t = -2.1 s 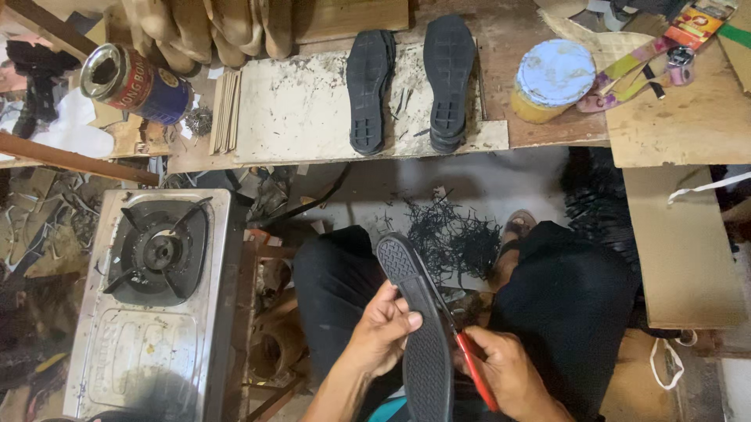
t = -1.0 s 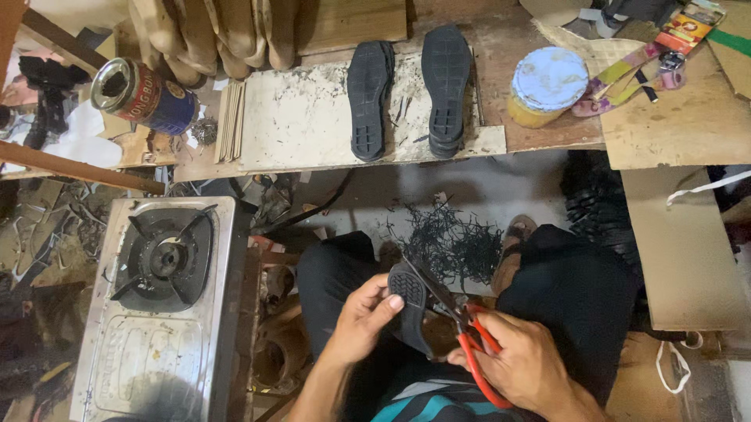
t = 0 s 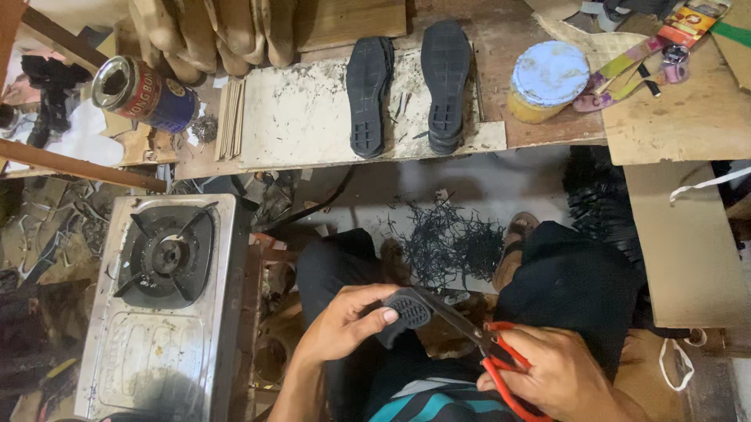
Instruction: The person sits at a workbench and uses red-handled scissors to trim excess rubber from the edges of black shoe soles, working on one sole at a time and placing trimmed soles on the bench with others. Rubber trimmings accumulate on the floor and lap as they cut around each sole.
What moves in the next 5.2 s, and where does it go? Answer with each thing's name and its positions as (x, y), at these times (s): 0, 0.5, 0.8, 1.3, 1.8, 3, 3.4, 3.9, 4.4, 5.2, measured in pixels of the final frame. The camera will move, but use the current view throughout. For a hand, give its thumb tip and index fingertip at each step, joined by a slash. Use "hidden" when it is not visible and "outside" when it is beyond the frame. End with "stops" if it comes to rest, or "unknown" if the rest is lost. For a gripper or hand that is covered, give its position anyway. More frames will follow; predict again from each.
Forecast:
red-handled scissors: (485, 342) (494, 342) (491, 325) (487, 325) (518, 307) (500, 303) (506, 304) (490, 321) (468, 337) (458, 330)
black rubber shoe sole: (401, 314) (403, 316) (383, 297) (400, 276) (441, 72) stops
black rubber shoe sole: (367, 96) (367, 96) (367, 96) (367, 96) (367, 96) (363, 90) (378, 114) (374, 234) (363, 247) (365, 260)
left hand: (392, 314)/(409, 302) (388, 321)/(402, 304) (358, 277)/(368, 266) (390, 281)/(392, 261) (417, 117)/(417, 97) (379, 138)/(356, 117) (352, 189)/(370, 161) (395, 261)/(387, 235) (381, 269)/(369, 236) (374, 275)/(366, 247)
right hand: (485, 382)/(488, 341) (492, 387)/(498, 342) (483, 359)/(496, 320) (474, 351)/(490, 324) (512, 331)/(525, 312) (495, 324)/(517, 304) (500, 325)/(521, 301) (481, 347)/(484, 324) (459, 367)/(472, 336) (446, 357)/(463, 328)

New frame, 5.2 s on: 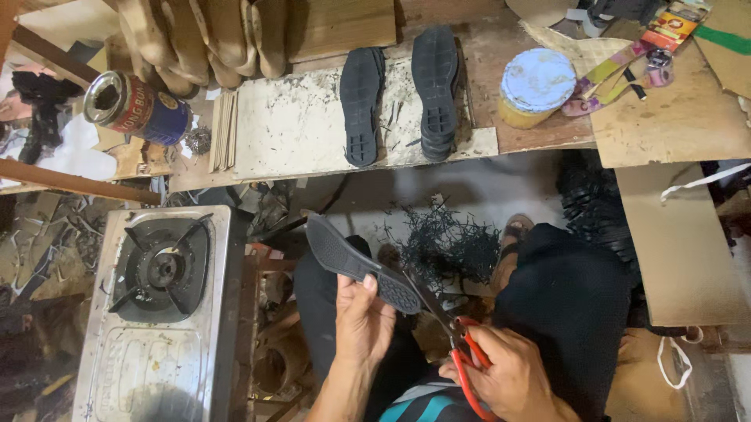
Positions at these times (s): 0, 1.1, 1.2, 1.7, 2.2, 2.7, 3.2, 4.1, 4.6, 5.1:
black rubber shoe sole: (361, 267) (395, 302) (398, 304) (400, 304) (408, 311) (404, 305) (411, 305) (413, 309) (401, 302) (404, 315)
left hand: (371, 282)/(362, 255) (397, 294)/(391, 275) (399, 297)/(394, 276) (401, 301)/(395, 278) (412, 314)/(409, 287) (384, 303)/(392, 276) (394, 296)/(396, 281) (399, 304)/(400, 287) (388, 298)/(392, 281) (393, 311)/(402, 298)
right hand: (446, 363)/(461, 333) (460, 362)/(463, 329) (461, 359)/(461, 330) (464, 360)/(469, 334) (459, 368)/(474, 331) (456, 365)/(464, 332) (437, 360)/(459, 327) (441, 362)/(460, 322) (456, 371)/(466, 339) (456, 367)/(468, 316)

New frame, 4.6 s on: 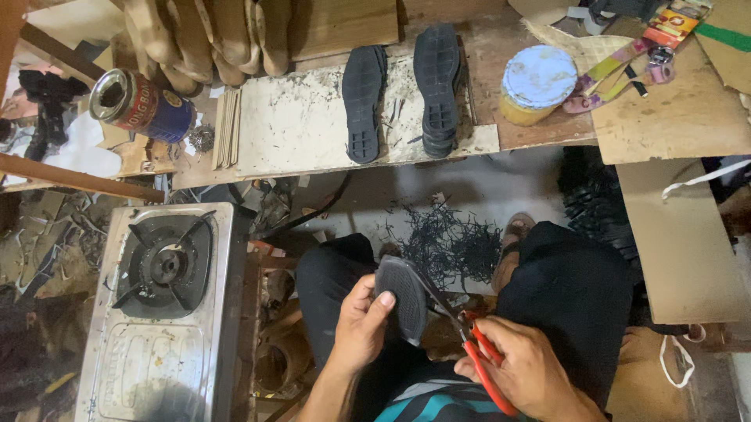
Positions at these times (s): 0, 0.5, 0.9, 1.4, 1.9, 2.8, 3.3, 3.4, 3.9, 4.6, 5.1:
red-handled scissors: (465, 332) (468, 327) (485, 343) (478, 314) (481, 311) (472, 336) (470, 338) (471, 339) (467, 336) (475, 345) (477, 344)
black rubber shoe sole: (402, 299) (405, 312) (404, 319) (446, 336) (430, 289) (363, 267) (369, 273) (367, 273) (377, 278) (378, 286) (385, 295)
left hand: (389, 295)/(394, 278) (395, 308)/(403, 295) (393, 315)/(402, 308) (434, 339)/(443, 316) (418, 311)/(432, 288) (373, 288)/(365, 261) (378, 297)/(371, 269) (377, 299)/(369, 269) (388, 307)/(383, 274) (390, 321)/(389, 282) (376, 293)/(372, 273)
right hand: (458, 368)/(467, 336) (457, 363)/(470, 312) (476, 378)/(484, 338) (461, 349)/(477, 339) (460, 335)/(462, 321) (459, 371)/(474, 334) (456, 369)/(473, 334) (461, 373)/(473, 335) (458, 372)/(467, 330) (472, 379)/(480, 350) (470, 372)/(479, 361)

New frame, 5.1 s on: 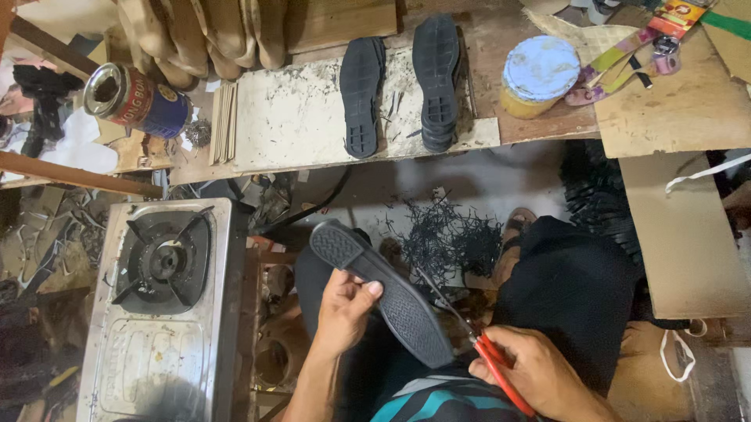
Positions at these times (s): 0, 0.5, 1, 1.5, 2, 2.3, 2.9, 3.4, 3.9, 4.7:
red-handled scissors: (476, 339) (472, 349) (471, 348) (467, 344) (465, 334) (478, 335) (453, 311) (482, 339) (488, 338) (507, 350)
black rubber shoe sole: (385, 291) (410, 306) (413, 314) (422, 321) (429, 324) (433, 320) (418, 302) (407, 306) (412, 316) (404, 316)
left hand: (376, 289)/(371, 268) (406, 299)/(403, 271) (409, 303)/(410, 273) (420, 316)/(422, 279) (431, 322)/(435, 288) (424, 313)/(425, 277) (407, 295)/(415, 279) (400, 312)/(411, 285) (409, 322)/(422, 300) (410, 331)/(413, 308)
right hand: (470, 367)/(479, 356) (464, 373)/(462, 358) (472, 377)/(461, 355) (465, 374)/(456, 364) (466, 363)/(458, 345) (466, 372)/(466, 359) (439, 349)/(460, 304) (481, 381)/(486, 331) (481, 385)/(490, 329) (507, 399)/(509, 353)

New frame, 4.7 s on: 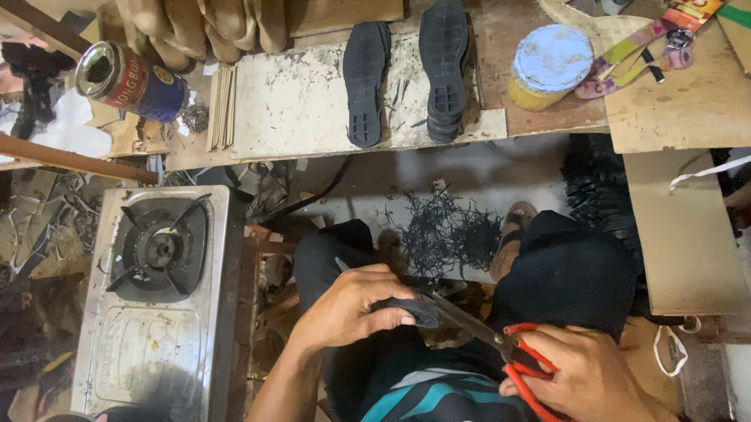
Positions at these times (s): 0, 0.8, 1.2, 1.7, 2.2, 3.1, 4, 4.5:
red-handled scissors: (506, 345) (520, 315) (515, 312) (507, 308) (508, 306) (509, 295) (467, 315) (485, 339)
black rubber shoe sole: (405, 309) (376, 296) (404, 216) (443, 58) stops
black rubber shoe sole: (364, 83) (364, 83) (364, 83) (364, 83) (364, 83) (441, 228) (355, 247) (347, 245)
left hand: (410, 324)/(413, 302) (361, 244)/(387, 227) (387, 212)/(387, 193) (432, 128)/(441, 101) (449, 110)/(435, 81) (436, 264)/(439, 232) (375, 262)/(366, 237) (371, 268)/(358, 243)
right hand: (504, 393)/(507, 347) (514, 343)/(527, 318) (510, 332)/(523, 305) (499, 328)/(521, 300) (501, 327)/(521, 295) (502, 318)/(518, 293) (457, 351)/(466, 312) (480, 370)/(481, 344)

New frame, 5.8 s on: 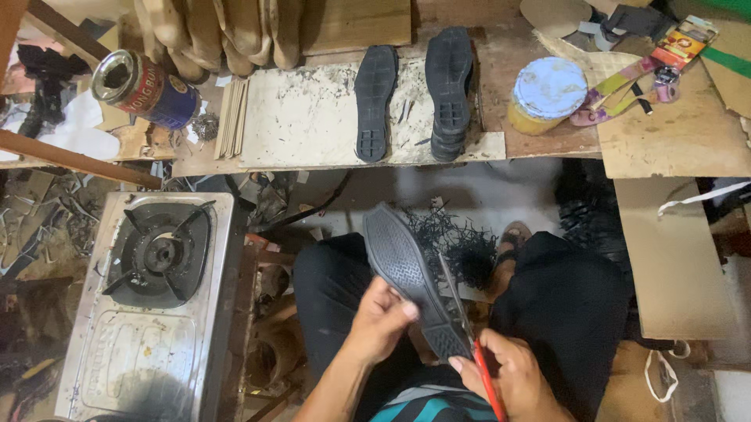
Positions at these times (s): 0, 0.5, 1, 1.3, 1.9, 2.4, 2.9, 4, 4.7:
red-handled scissors: (474, 342) (457, 332) (453, 332) (452, 335) (453, 332) (456, 333) (457, 329) (472, 328) (468, 340)
black rubber shoe sole: (413, 281) (406, 290) (402, 291) (402, 292) (399, 295) (403, 308) (408, 314) (397, 297) (396, 319)
left hand: (415, 307)/(411, 271) (400, 289)/(394, 257) (400, 294)/(393, 262) (398, 294)/(392, 264) (394, 296)/(387, 265) (398, 305)/(396, 271) (401, 315)/(400, 280) (384, 296)/(390, 283) (387, 312)/(395, 304)
right hand: (454, 365)/(472, 359) (446, 364)/(463, 320) (437, 365)/(456, 327) (438, 364)/(455, 327) (442, 367)/(458, 332) (445, 367)/(459, 339) (445, 364)/(461, 320) (463, 359)/(465, 335) (460, 384)/(468, 338)

